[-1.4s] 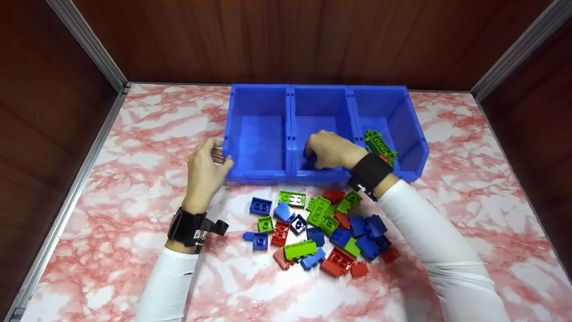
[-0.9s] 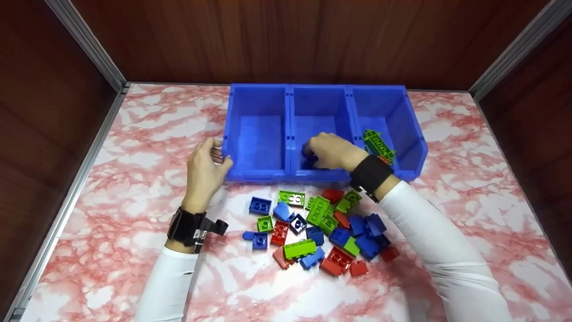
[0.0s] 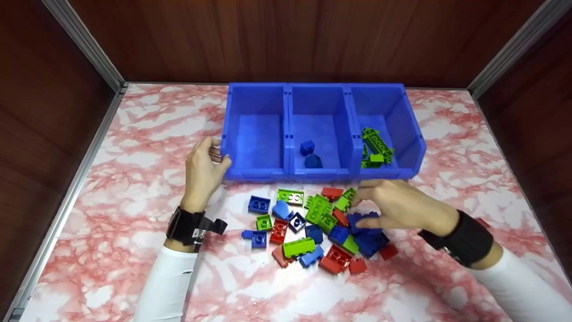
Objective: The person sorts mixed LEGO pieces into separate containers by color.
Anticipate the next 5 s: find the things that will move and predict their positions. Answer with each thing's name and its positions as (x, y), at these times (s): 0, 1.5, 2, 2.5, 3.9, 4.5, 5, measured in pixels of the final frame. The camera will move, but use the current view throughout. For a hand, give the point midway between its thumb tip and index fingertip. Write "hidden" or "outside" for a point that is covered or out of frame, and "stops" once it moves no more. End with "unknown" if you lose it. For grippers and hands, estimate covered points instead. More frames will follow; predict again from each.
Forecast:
dark blue square brick: hidden (355, 197) (328, 152) (321, 148) (325, 154) stops
right hand: (358, 215) (353, 200) (330, 155) (324, 144) (339, 169) (368, 208) (371, 218)

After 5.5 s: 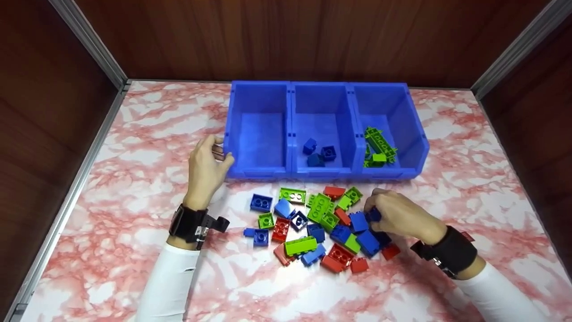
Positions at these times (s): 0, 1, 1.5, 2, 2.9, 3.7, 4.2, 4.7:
blue brick: (374, 215) (351, 167) (322, 138) (318, 133) hidden (325, 141) stops
right hand: (376, 219) (347, 171) (320, 142) (319, 125) (321, 128) (319, 124) (312, 168) (314, 207)

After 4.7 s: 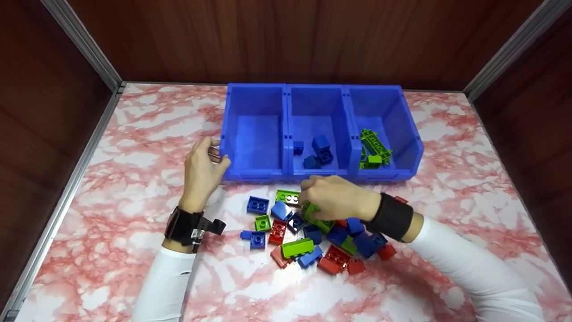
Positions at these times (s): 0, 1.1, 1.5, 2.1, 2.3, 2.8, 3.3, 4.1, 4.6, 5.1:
long green brick: (310, 212) (309, 213) (310, 203) (351, 146) (368, 123) (377, 135) (374, 144) (378, 153) stops
right hand: (310, 209) (315, 210) (314, 203) (355, 145) (373, 122) (382, 134) (376, 145) (375, 142) (353, 196) (348, 200)

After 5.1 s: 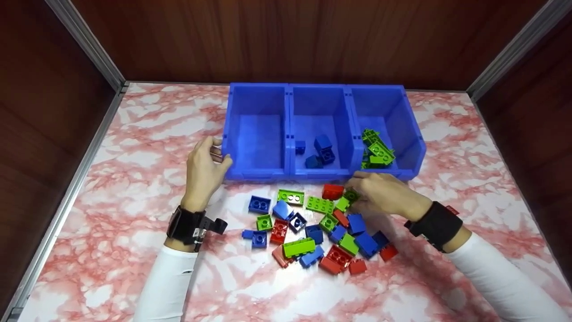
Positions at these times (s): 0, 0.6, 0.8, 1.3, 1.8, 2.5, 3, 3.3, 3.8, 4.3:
small green brick: (350, 195) (353, 196) (358, 197) (363, 199) (361, 201) (377, 176) (375, 152) (371, 151) (371, 146) (369, 146)
right hand: (350, 200) (351, 203) (356, 201) (362, 203) (358, 208) (374, 181) (369, 154) (365, 155) stops

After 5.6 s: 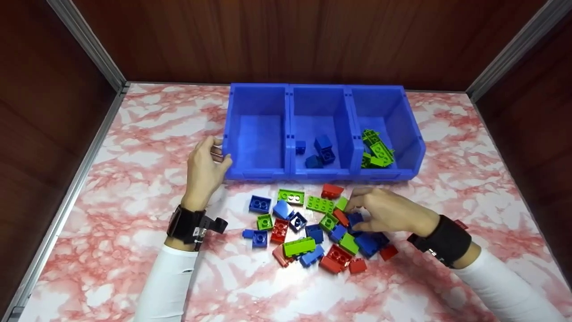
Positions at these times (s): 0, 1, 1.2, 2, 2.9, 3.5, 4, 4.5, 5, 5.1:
blue brick: (355, 221) (357, 213) (355, 200) (307, 149) (302, 162) stops
blue brick: (366, 245) (366, 245) (366, 245) (366, 245) (366, 245) (366, 245) (365, 239) (365, 233) (356, 190) (352, 181)
right hand: (354, 220) (356, 215) (353, 202) (305, 149) (315, 162) (361, 217) (362, 240) (362, 234) (352, 190) (347, 181)

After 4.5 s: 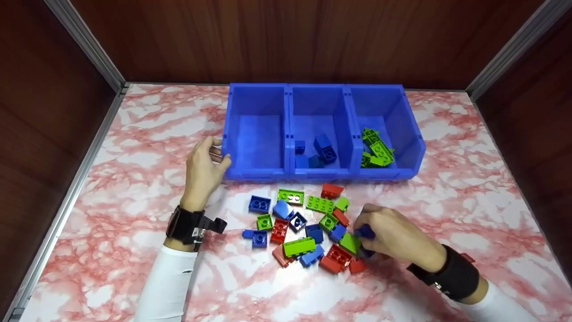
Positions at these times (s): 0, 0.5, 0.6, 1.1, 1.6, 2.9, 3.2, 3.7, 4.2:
blue brick: (365, 233) (356, 190) (352, 181) (324, 155) (318, 153) (321, 156) stops
right hand: (362, 234) (352, 190) (346, 181) (323, 154) (319, 153) (400, 134) (410, 153) (375, 230) (368, 246)

